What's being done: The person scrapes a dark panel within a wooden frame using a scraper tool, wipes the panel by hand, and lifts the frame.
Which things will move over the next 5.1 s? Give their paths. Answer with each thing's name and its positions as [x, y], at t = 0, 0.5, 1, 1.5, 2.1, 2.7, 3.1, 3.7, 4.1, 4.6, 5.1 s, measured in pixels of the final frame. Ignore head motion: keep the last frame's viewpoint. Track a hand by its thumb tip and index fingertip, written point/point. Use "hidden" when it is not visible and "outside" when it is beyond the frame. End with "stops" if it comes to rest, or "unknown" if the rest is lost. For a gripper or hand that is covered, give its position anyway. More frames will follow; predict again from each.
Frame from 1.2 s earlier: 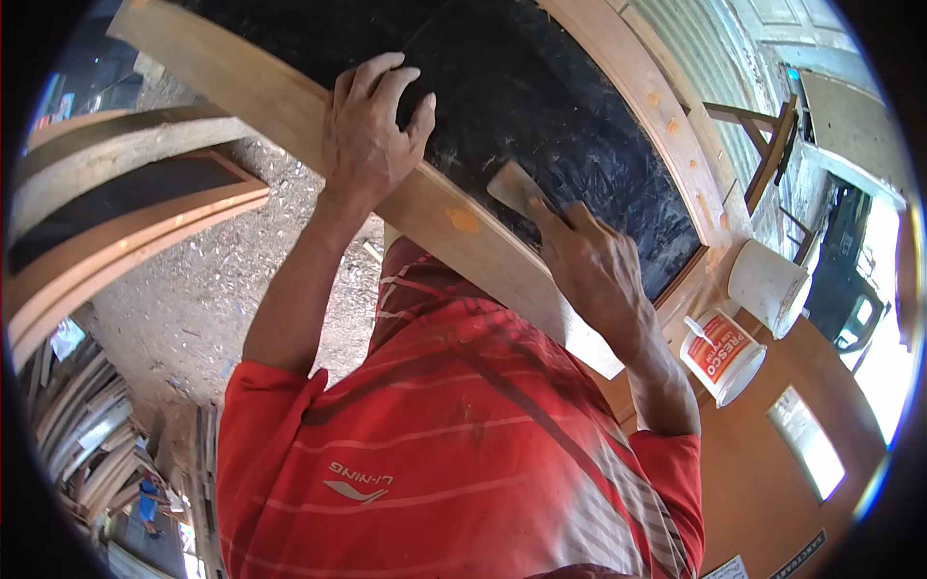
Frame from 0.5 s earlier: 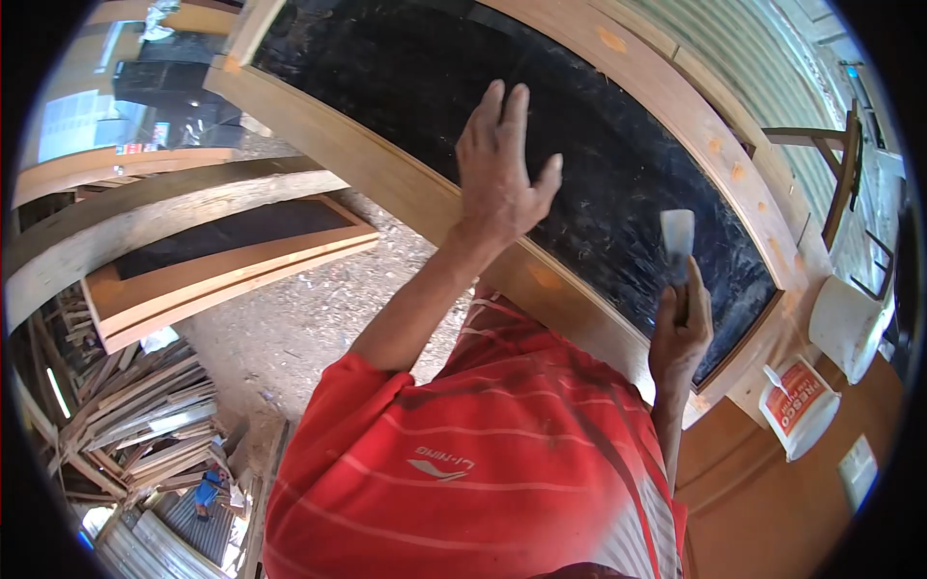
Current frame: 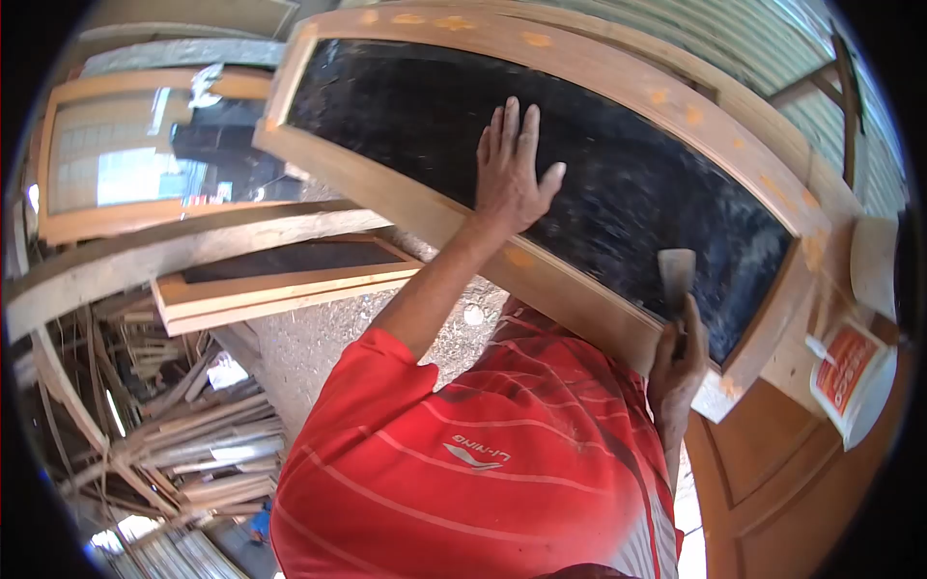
metal scraper: [676, 281] [693, 300] [724, 290] [720, 290] [696, 308] [669, 280] [596, 292] [730, 438] [765, 478] hidden hidden
wooden frame with dark panel: [558, 152] [558, 152] [558, 152] [558, 152] [558, 152] [558, 152] [558, 152] [544, 133] [519, 128] [550, 121] [602, 37]
left hand: [559, 165]/[529, 108] [558, 159]/[529, 96] [541, 174]/[530, 112] [532, 177]/[519, 119] [516, 233]/[488, 174] [432, 233]/[429, 189] [411, 208]/[422, 182] [408, 238]/[422, 213] [381, 275]/[395, 246] [296, 233]/[308, 169] [267, 33]/outside
right hand: [670, 326]/[684, 294] [676, 339]/[696, 313] [702, 317]/[724, 302] [700, 321]/[721, 301] [686, 346]/[704, 319] [652, 322]/[682, 296] [573, 332]/[579, 333] [699, 440]/[709, 433] [754, 452]/[762, 445] [834, 476]/[848, 459] unknown

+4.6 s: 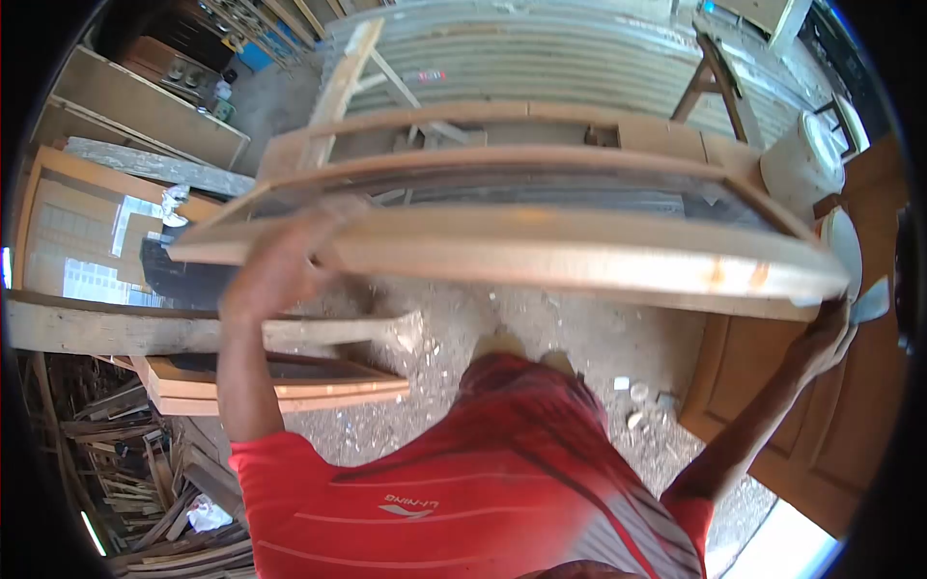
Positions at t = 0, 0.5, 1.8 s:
metal scraper: [865, 305] [855, 214] hidden
wooden frame with dark panel: [500, 200] [522, 121] [496, 110]
left hand: [335, 267]/[353, 207] [321, 104]/[311, 66] [343, 29]/[322, 23]
right hand: [844, 305]/[847, 291] [834, 206]/[830, 209] [833, 142]/[820, 132]

